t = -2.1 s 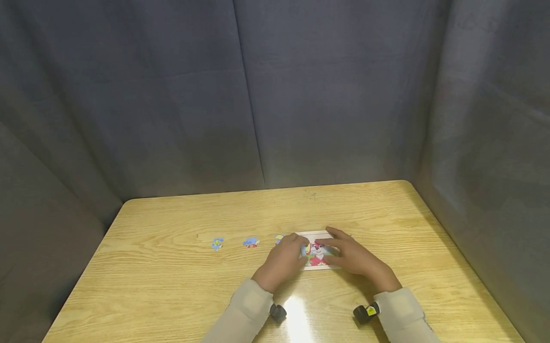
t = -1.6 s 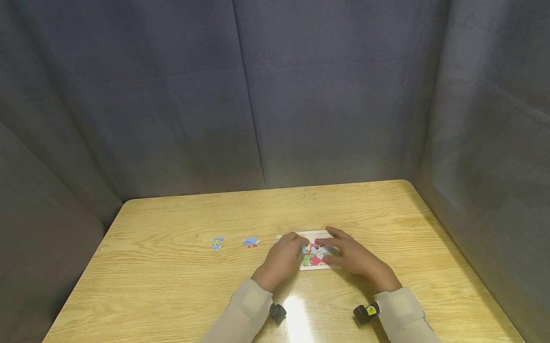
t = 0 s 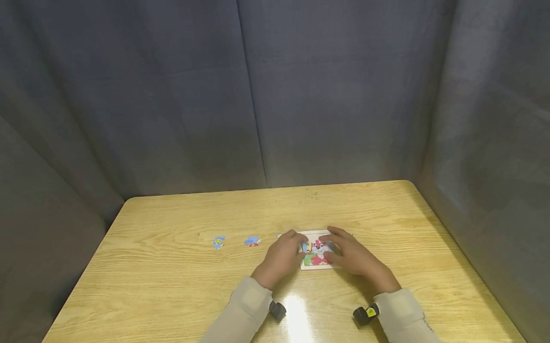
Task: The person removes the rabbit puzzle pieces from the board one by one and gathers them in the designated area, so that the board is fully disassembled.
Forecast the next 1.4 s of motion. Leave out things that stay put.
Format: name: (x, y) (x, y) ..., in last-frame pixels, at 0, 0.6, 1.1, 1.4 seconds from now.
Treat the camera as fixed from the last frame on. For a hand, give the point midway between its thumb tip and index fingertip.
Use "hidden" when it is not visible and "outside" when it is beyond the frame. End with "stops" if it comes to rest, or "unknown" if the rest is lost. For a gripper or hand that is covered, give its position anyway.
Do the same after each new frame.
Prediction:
blue puzzle piece with yellow and red stripe: (307, 248) (306, 248) (303, 245) (286, 242)
left hand: (305, 243) (305, 243) (299, 239) (285, 238)

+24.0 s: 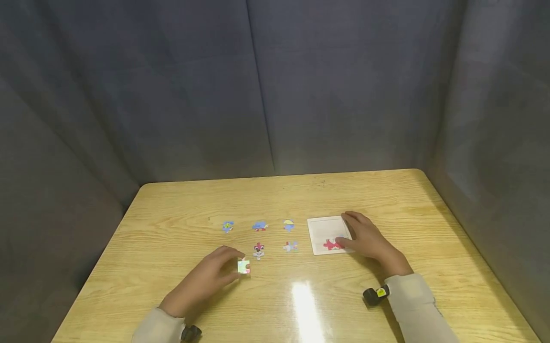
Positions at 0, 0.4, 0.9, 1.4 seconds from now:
green corner puzzle piece: (244, 267) (226, 277) (219, 281) (218, 284)
left hand: (246, 260) (230, 271) (223, 274) (222, 276)

